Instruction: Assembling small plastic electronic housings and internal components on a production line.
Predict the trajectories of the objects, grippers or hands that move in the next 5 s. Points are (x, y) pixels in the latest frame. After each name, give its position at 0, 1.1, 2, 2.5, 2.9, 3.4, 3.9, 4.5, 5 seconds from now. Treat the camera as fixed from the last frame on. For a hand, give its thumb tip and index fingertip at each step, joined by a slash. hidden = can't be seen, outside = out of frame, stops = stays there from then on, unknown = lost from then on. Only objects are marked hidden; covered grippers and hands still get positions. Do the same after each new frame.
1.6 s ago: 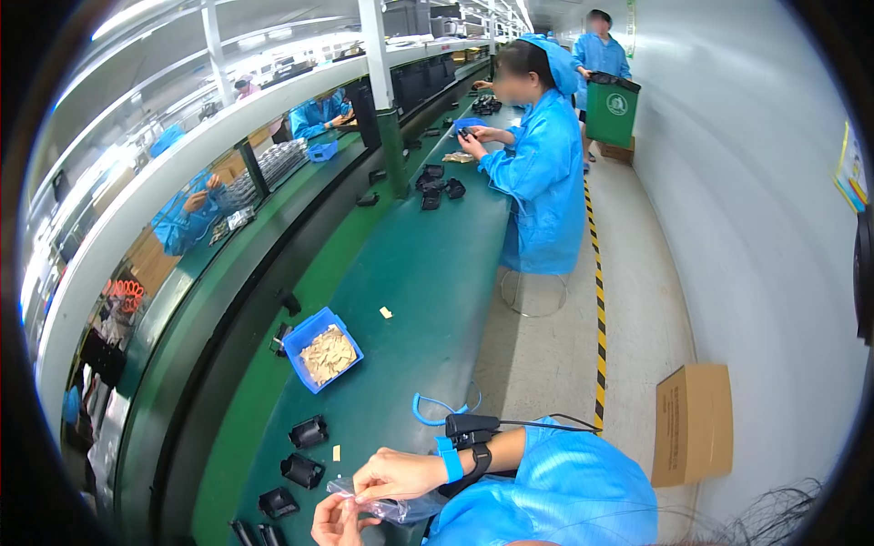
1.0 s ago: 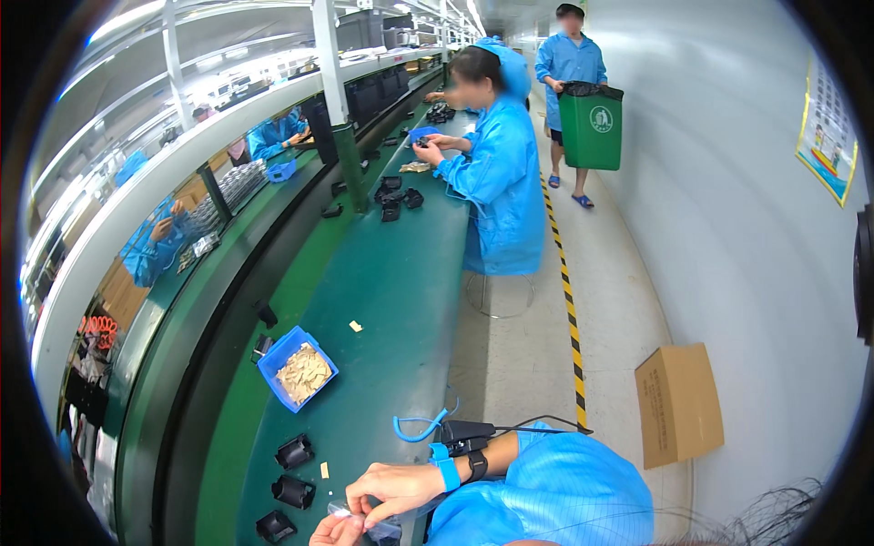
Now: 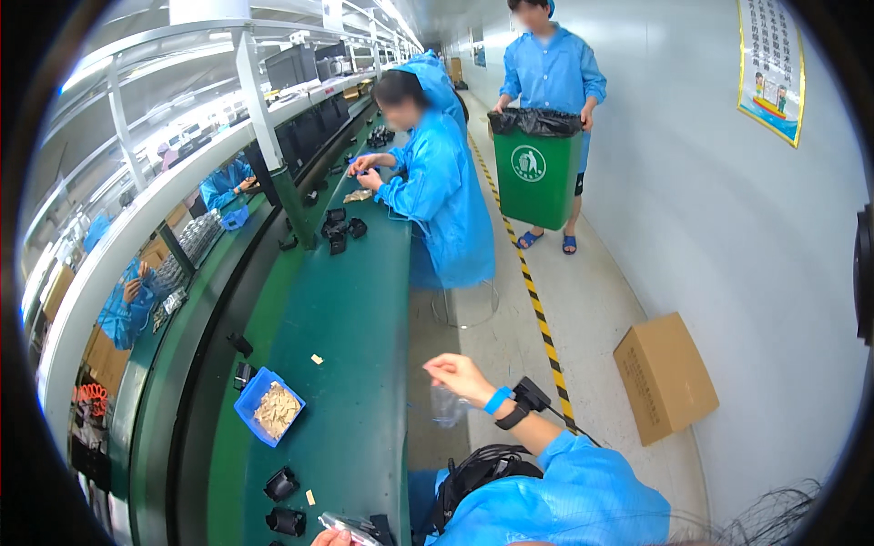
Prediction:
bundle of wired components with tan tabs: (351, 531) (380, 519) (361, 528) (357, 543) (362, 541) (369, 517) (351, 535) (362, 541) outside
clear plastic outer bag: (448, 401) (396, 512) hidden hidden hidden hidden hidden hidden hidden
clear plastic component bag: (348, 528) (371, 518) (359, 527) (358, 543) (362, 541) (367, 517) (346, 534) (357, 541) outside
left hand: (349, 536)/(346, 532) (355, 508)/(365, 510) (349, 525)/(352, 525) (347, 541)/(333, 535) (350, 537)/(340, 535) (352, 519)/(349, 511) (336, 537)/(339, 528) (342, 541)/(355, 540) outside
right hand: (429, 369)/(425, 365) (368, 518)/(371, 514) (358, 510)/(362, 507) (466, 315)/(484, 297) (369, 539)/(367, 528) (366, 506)/(369, 510) (340, 530)/(334, 523) (350, 539)/(356, 542) outside/(363, 545)

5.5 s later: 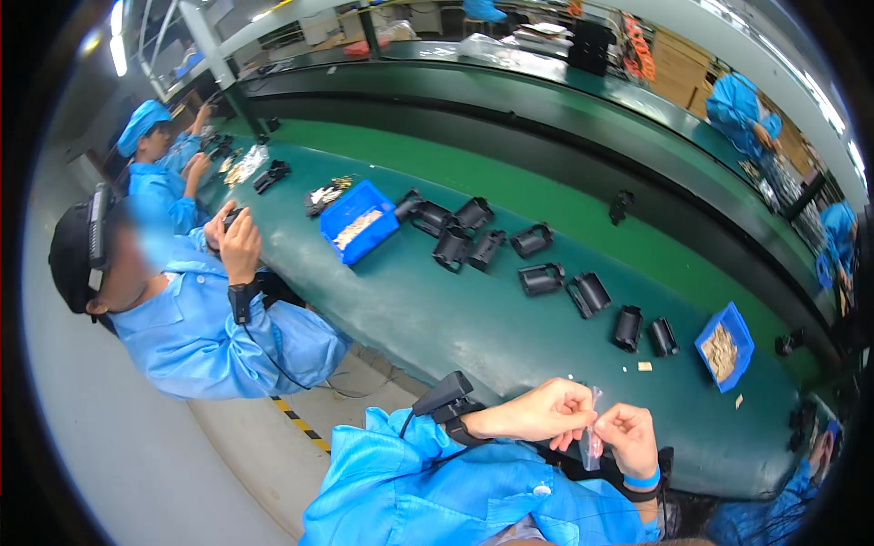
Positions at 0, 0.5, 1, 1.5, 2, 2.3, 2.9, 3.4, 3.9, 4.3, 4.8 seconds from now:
blue plastic parts bin: (724, 347) (724, 347) (724, 347) (724, 347) (724, 347) (724, 347) (724, 347) (725, 444) (686, 544) outside (725, 359)
bundle of wired components with tan tabs: (591, 437) (590, 419) (573, 427) (591, 403) (598, 404) (611, 405) (593, 389) (574, 379) (580, 380) (579, 389) (586, 395)
clear plastic component bag: (591, 430) (593, 417) (573, 428) (584, 406) (593, 405) (609, 404) (593, 389) (574, 379) (580, 380) (579, 389) (586, 395)
heap of tan paper scraps: (718, 352) (718, 352) (718, 352) (718, 352) (718, 352) (718, 352) (718, 352) (717, 451) (666, 535) stops
left hand: (594, 421)/(584, 429) (555, 425)/(553, 424) (553, 404)/(582, 396) (555, 388)/(573, 394) (563, 422)/(580, 387) (578, 434)/(600, 383) (578, 403)/(573, 403) (559, 394)/(564, 393) (566, 397)/(571, 393) (565, 403)/(564, 406) (570, 408)/(570, 415)
right hand: (597, 421)/(597, 427) (625, 414)/(630, 421) (629, 419)/(632, 402) (625, 396)/(607, 382) (643, 395)/(628, 383) (647, 396)/(638, 382) (693, 375)/(705, 366) (703, 485)/(710, 485) outside outside (704, 404)/(710, 394)

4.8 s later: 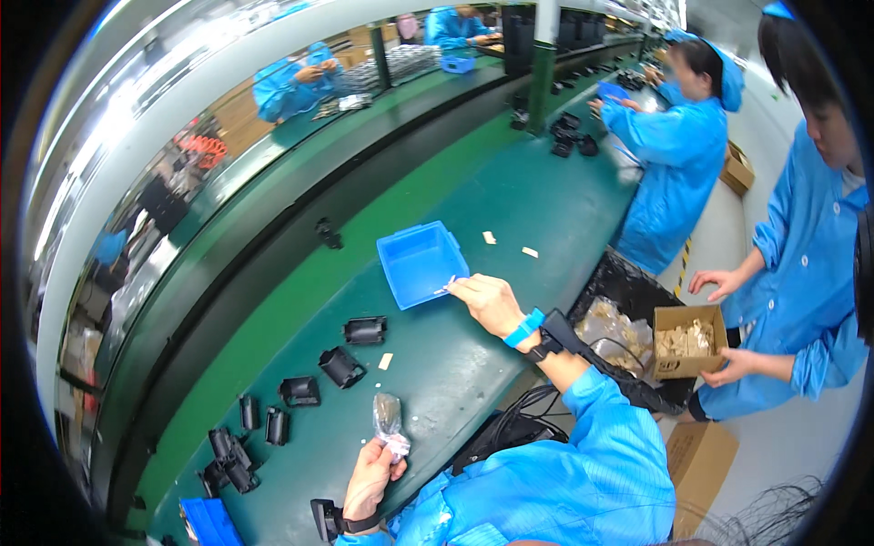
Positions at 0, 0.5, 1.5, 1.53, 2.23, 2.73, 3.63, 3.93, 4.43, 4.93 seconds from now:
blue plastic parts bin: (422, 263) (397, 272) stops
bundle of wired components with tan tabs: (389, 425) (393, 423) (389, 411) (392, 410) (421, 431) (466, 408) (443, 415) (454, 412) (397, 408) (394, 415)
clear plastic component bag: (389, 425) (396, 423) (394, 409) (397, 408) (417, 429) (470, 397) (461, 382) (464, 360) (610, 318) (589, 325)
left hand: (395, 443)/(402, 444) (398, 444)/(406, 445) (395, 424)/(415, 425) (399, 423)/(419, 425) (426, 452)/(429, 465) (459, 428)/(460, 447) (439, 434)/(443, 455) (449, 434)/(452, 451) (397, 424)/(404, 442) (397, 431)/(408, 446)
right hand: (462, 296)/(453, 288) (486, 248)/(484, 233) (415, 429)/(418, 424) (419, 423)/(422, 419) (419, 401)/(411, 401) (489, 362)/(482, 360) (464, 332)/(457, 342) (469, 307)/(461, 319) (639, 320)/(633, 320) (607, 306)/(620, 299)

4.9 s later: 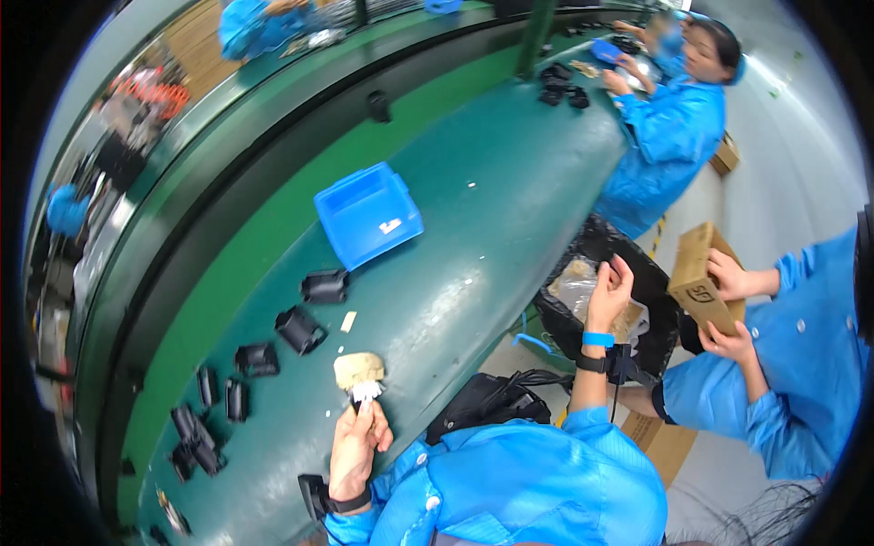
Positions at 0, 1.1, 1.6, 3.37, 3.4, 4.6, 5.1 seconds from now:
blue plastic parts bin: (367, 214) (367, 214) (367, 214) (604, 326) (596, 334) (555, 280) (397, 193)
bundle of wired components with tan tabs: (362, 381) (300, 435) (313, 419) stops
small tan paper strip: (348, 321) (414, 254) (450, 223) (454, 274) (453, 273) hidden hidden
left hand: (366, 401)/(379, 417) (308, 453)/(324, 462) (325, 435)/(341, 438) (443, 268)/(431, 247) (445, 265)/(431, 245) (556, 407)/(570, 394) (315, 459)/(305, 446)
right hand: (598, 269)/(612, 264) (417, 333)/(392, 303) (433, 331)/(412, 295) (612, 366)/(610, 359) (605, 370)/(602, 364) (581, 322)/(581, 312) (436, 215)/(427, 212)

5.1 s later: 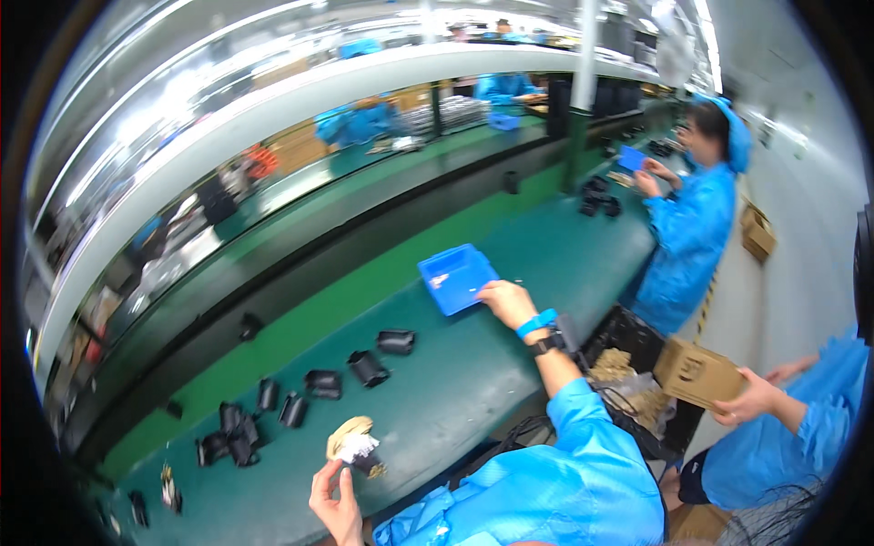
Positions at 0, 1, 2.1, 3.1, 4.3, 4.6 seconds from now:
bundle of wired components with tan tabs: (355, 445) (367, 445) (391, 428) (402, 431) (403, 421) (403, 421)
left hand: (349, 472)/(343, 459) (384, 444)/(341, 427) (413, 437)/(358, 417) (415, 447)/(365, 424) (394, 421)/(384, 405) (390, 422)/(387, 409)
right hand: (488, 300)/(482, 298) (460, 293)/(457, 283) (410, 429)/(372, 394) (400, 414)/(365, 419) (400, 395)/(401, 395) (413, 387)/(413, 389)

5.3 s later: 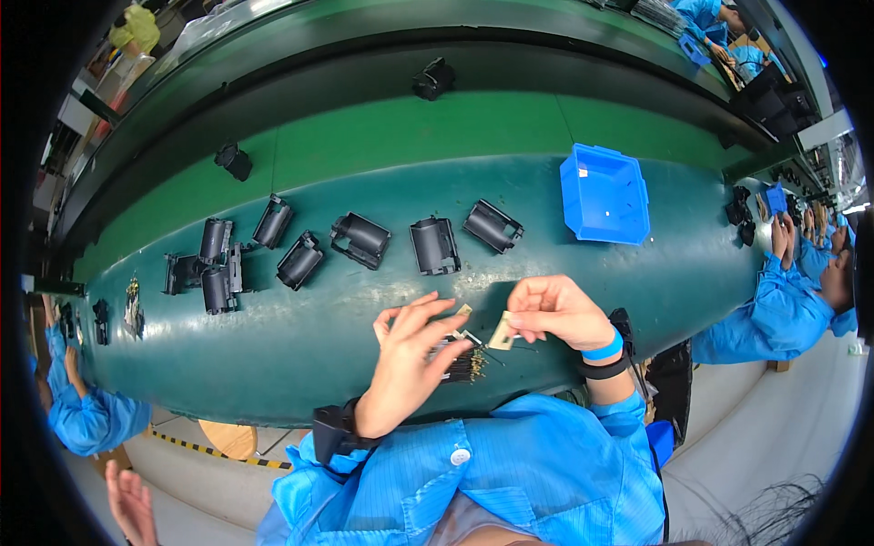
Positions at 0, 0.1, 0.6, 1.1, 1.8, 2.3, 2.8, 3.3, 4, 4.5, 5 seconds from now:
black plastic housing: (434, 246) (434, 246) (434, 246) (434, 246) (434, 246) (434, 246) (434, 246) (434, 246) (434, 246) (434, 246) (433, 297)
small flex component with wire: (500, 333) (485, 335) (457, 320) (453, 333) (469, 331) (449, 341) (456, 355) (458, 337) (455, 338) (490, 306) (461, 337)
left hand: (464, 350)/(464, 318) (459, 341)/(460, 313) (447, 333)/(453, 326) (447, 341)/(450, 331) (463, 338)/(466, 332) (437, 367)/(446, 350) (445, 375)/(457, 365) (445, 336)/(446, 317) (446, 341)/(448, 315) (430, 271)/(434, 257) (401, 277)/(416, 288)
right hand: (513, 320)/(513, 320) (496, 323)/(496, 322) (468, 318)/(472, 300) (467, 339)/(465, 324) (477, 329)/(476, 319) (602, 222)/(603, 213) (468, 364)/(466, 352) (470, 342)/(478, 335) (471, 344)/(476, 338) (503, 302)/(502, 299) (473, 331)/(469, 329)

